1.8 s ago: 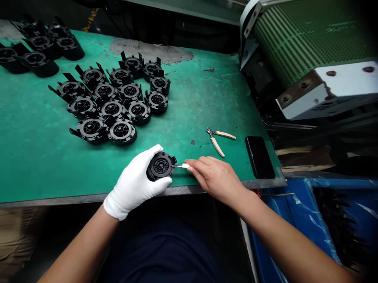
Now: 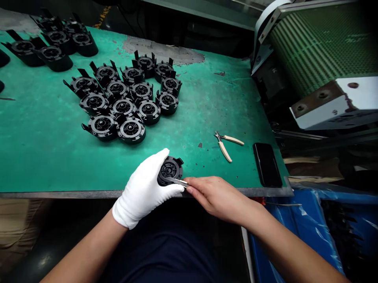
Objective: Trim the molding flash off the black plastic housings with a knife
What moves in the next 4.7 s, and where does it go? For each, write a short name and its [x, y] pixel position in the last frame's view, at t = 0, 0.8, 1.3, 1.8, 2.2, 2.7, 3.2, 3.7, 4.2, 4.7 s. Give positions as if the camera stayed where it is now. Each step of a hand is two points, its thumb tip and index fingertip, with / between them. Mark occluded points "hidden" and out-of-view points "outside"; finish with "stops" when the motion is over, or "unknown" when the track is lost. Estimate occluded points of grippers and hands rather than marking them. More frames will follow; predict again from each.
small knife with cream handle: [184, 183] [192, 173] [189, 168] [187, 170] [187, 170] [192, 173] [189, 175] [187, 178] [184, 178] [183, 177]
left hand: [182, 188]/[166, 151] [173, 179]/[171, 149] [172, 179]/[171, 148] [175, 178]/[171, 149] [175, 177]/[171, 149] [173, 177]/[169, 147] [174, 179]/[164, 145] [175, 179]/[166, 145] [174, 180]/[169, 145] [174, 181]/[172, 146]
right hand: [189, 188]/[183, 190] [198, 175]/[189, 168] [196, 171]/[189, 165] [193, 175]/[187, 167] [193, 175]/[187, 167] [195, 178]/[188, 169] [196, 181]/[186, 171] [193, 184]/[183, 176] [192, 182]/[182, 178] [190, 180]/[187, 185]

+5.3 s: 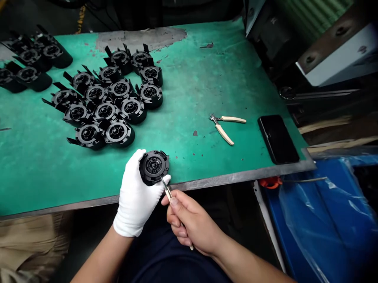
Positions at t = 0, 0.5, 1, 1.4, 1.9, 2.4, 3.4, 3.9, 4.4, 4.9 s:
black round plastic housing: [154, 167] [155, 167] [156, 162] [156, 162] [141, 165] [144, 164] [153, 189] [156, 196] stops
small knife with cream handle: [170, 198] [164, 221] [168, 201] [187, 192] [181, 174] [186, 145] [187, 194] [178, 200] [169, 197] [167, 196]
left hand: [166, 174]/[142, 150] [170, 174]/[141, 151] [165, 170]/[148, 151] [171, 167]/[139, 142] [143, 173]/[125, 146] [156, 169]/[135, 142] [136, 184]/[142, 164] [155, 191]/[154, 183] [151, 194]/[154, 184] [151, 196]/[154, 187]
right hand: [169, 197]/[164, 206] [159, 207]/[152, 220] [169, 201]/[165, 213] [189, 188]/[180, 197] [186, 180]/[177, 167] [189, 154]/[182, 146] [162, 205]/[160, 178] [182, 201]/[171, 207] [173, 197]/[181, 211] [172, 197]/[178, 212]

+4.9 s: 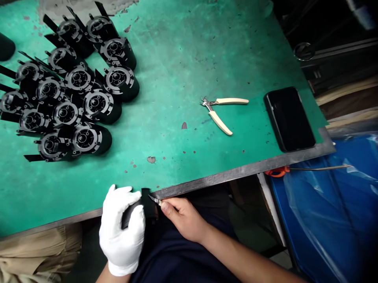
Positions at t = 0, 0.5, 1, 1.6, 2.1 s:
black round plastic housing: [143, 209] [152, 213] [159, 230] [148, 209] [145, 209]
small knife with cream handle: [159, 202] [181, 216] [176, 199] [167, 206] [166, 205]
left hand: [139, 207]/[140, 198] [146, 222]/[140, 198] [170, 246]/[147, 199] [158, 205]/[148, 193] [157, 204]/[148, 202]
right hand: [163, 204]/[172, 217] [168, 217]/[164, 194] [162, 220]/[155, 218] [172, 209]/[168, 219] [171, 207]/[162, 213]

